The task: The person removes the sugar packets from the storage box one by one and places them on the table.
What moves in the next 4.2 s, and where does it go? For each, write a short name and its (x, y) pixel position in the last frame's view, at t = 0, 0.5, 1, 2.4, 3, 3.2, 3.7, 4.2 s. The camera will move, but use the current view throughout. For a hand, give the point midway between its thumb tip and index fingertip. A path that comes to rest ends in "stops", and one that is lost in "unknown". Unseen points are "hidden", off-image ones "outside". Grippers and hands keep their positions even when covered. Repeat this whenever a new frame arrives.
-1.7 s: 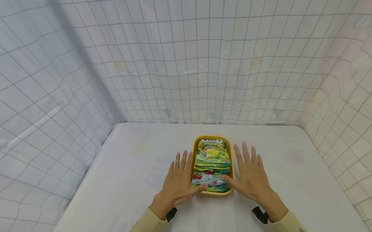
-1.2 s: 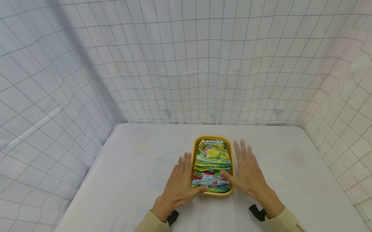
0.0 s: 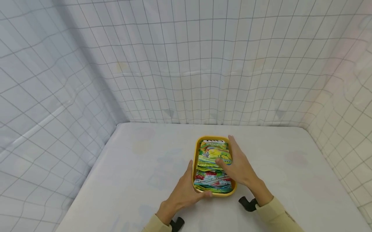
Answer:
right hand: (216, 147) (216, 146) (214, 145) (213, 150) (211, 152) stops

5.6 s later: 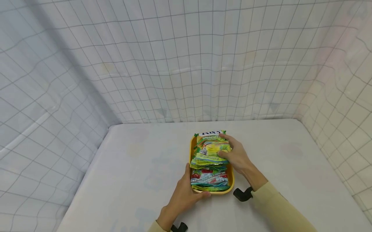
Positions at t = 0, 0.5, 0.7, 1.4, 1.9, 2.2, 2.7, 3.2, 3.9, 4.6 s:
green and yellow Fox's candy packet: (212, 147) (223, 144) (226, 143) (241, 139) (246, 141) (246, 143) (243, 147) stops
right hand: (213, 143) (224, 139) (227, 139) (243, 135) (247, 138) (247, 139) (244, 142) (243, 145) (250, 144) (242, 138)

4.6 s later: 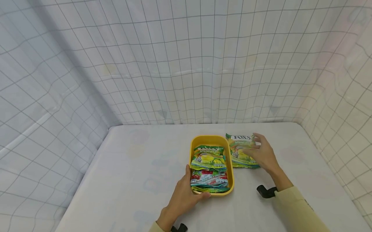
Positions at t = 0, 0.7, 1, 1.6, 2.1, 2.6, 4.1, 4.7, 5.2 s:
right hand: (242, 140) (230, 139) (223, 141) (213, 146) (210, 147) (207, 148) (209, 151) stops

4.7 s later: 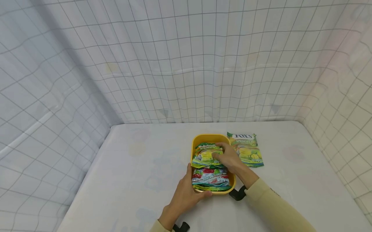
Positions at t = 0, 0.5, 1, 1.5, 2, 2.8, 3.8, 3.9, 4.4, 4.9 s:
green and yellow Fox's candy packet: (208, 155) (209, 155) (212, 155) (220, 151) (240, 146) (262, 146) (271, 149) (273, 148) stops
right hand: (208, 148) (208, 149) (210, 150) (219, 147) (240, 141) (260, 140) (270, 143) (271, 144) (275, 142) (274, 143)

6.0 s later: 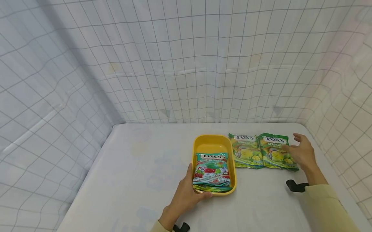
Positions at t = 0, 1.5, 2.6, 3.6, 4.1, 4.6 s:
right hand: (283, 139) (256, 135) (231, 142) (214, 151) (207, 156) (210, 158)

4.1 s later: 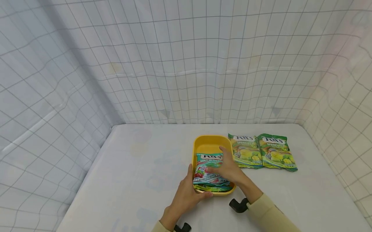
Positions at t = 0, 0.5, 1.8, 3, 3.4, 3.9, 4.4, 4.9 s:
teal Fox's mint candy packet: (211, 170) (210, 169) (210, 168) (211, 165) (214, 167) (223, 165) (236, 166) (246, 168)
right hand: (207, 156) (210, 159) (211, 158) (211, 157) (212, 157) (223, 155) (236, 155) (246, 158)

